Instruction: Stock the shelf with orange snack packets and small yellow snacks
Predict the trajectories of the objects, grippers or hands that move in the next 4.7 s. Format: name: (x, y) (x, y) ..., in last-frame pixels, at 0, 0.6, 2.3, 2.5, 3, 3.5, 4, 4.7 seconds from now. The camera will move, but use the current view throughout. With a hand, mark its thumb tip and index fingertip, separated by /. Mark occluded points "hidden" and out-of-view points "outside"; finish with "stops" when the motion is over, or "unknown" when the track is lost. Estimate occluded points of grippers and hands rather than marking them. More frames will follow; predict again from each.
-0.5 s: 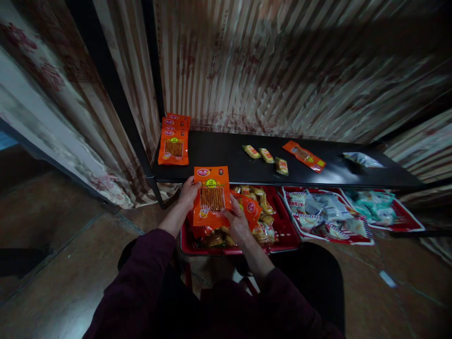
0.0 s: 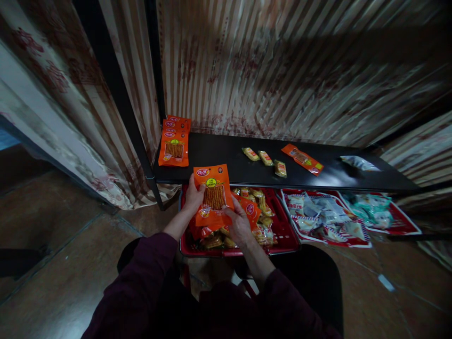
orange snack packet: (214, 196) (212, 190) (198, 187) (199, 187) stops
right hand: (224, 207)/(226, 193) (217, 203)/(217, 189) (204, 197)/(200, 189) (206, 196)/(204, 190) (212, 195)/(208, 190) (217, 198)/(210, 193) (216, 190)/(213, 181) (213, 190)/(211, 178)

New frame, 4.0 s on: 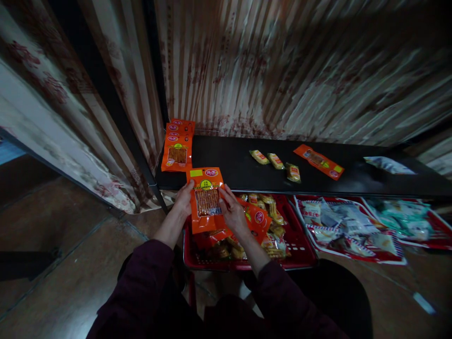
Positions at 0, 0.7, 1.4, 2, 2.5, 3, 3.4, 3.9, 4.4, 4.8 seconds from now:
orange snack packet: (207, 200) (204, 198) (204, 197) (206, 193) (207, 191) (214, 194) stops
left hand: (196, 180)/(197, 181) (190, 179)/(202, 178) (190, 179)/(201, 176) (198, 184)/(206, 181) (208, 191)/(206, 181) (213, 190)/(211, 187) (216, 190)/(211, 188) (216, 189)/(210, 186) (210, 188)/(202, 181) (206, 188)/(198, 178)
right hand: (221, 199)/(218, 189) (217, 199)/(215, 185) (202, 210)/(207, 191) (196, 215)/(209, 191) (196, 217)/(210, 190) (201, 213)/(214, 190) (206, 210)/(215, 192) (211, 208)/(214, 192) (219, 200)/(214, 191) (219, 196)/(213, 193)

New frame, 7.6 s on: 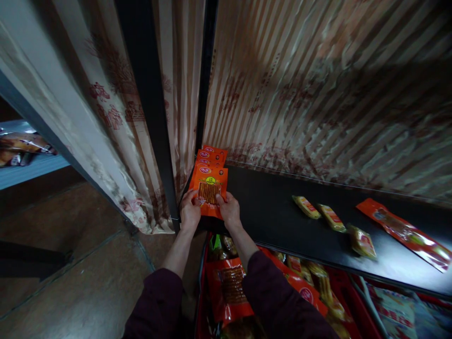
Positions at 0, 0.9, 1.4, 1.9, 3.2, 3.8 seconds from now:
left hand: (194, 199)/(199, 192) (193, 197)/(196, 189) (194, 197)/(198, 190) (198, 197)/(200, 190) (203, 199)/(203, 191) (227, 223)/(237, 221)
right hand: (217, 194)/(216, 196) (216, 193)/(220, 185) (214, 194)/(215, 187) (212, 195)/(213, 187) (212, 194)/(219, 184) (233, 220)/(229, 207)

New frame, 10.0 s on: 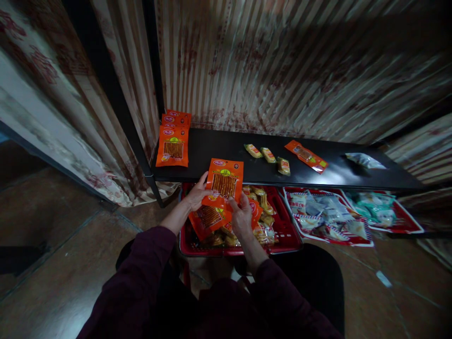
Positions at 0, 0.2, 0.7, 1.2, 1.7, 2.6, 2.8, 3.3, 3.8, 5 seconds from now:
orange snack packet: (224, 184) (225, 183) (225, 181) (226, 177) (224, 175) (218, 174) (217, 174) (216, 178) (212, 182) (214, 184)
left hand: (216, 194)/(210, 172) (213, 195)/(209, 171) (214, 196)/(218, 175) (218, 186)/(219, 174) (216, 184)/(217, 176) (211, 178)/(218, 176) (207, 174)/(221, 178) (209, 178)/(215, 183) (205, 176)/(214, 181) (203, 177)/(214, 178)
right hand: (231, 198)/(234, 193) (231, 198)/(234, 191) (230, 196)/(234, 183) (227, 192)/(231, 178) (220, 193)/(224, 178) (211, 196)/(213, 180) (210, 197)/(212, 181) (206, 202)/(207, 186) (204, 202)/(206, 189) (230, 181)/(226, 188)

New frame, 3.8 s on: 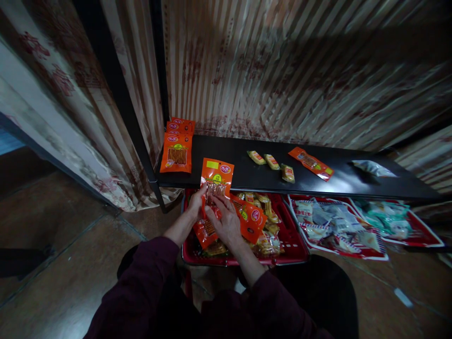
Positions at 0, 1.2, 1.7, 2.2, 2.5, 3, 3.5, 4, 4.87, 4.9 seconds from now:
orange snack packet: (215, 188) (217, 191) (214, 188) (212, 187) (209, 183) (208, 181) (208, 181) (207, 180) (216, 173) (217, 176)
left hand: (208, 183)/(218, 188) (206, 183)/(217, 184) (202, 182)/(213, 182) (200, 180)/(211, 180) (198, 178)/(209, 176) (194, 174)/(208, 173) (195, 175)/(207, 174) (198, 177)/(204, 172) (216, 188)/(212, 177) (216, 188)/(212, 177)
right hand: (207, 209)/(209, 196) (233, 188)/(229, 195) (230, 185)/(230, 180) (227, 188)/(222, 179) (225, 189)/(217, 179) (220, 192)/(215, 178) (201, 203)/(213, 180) (204, 204)/(209, 181) (213, 190)/(217, 175) (214, 190)/(218, 175)

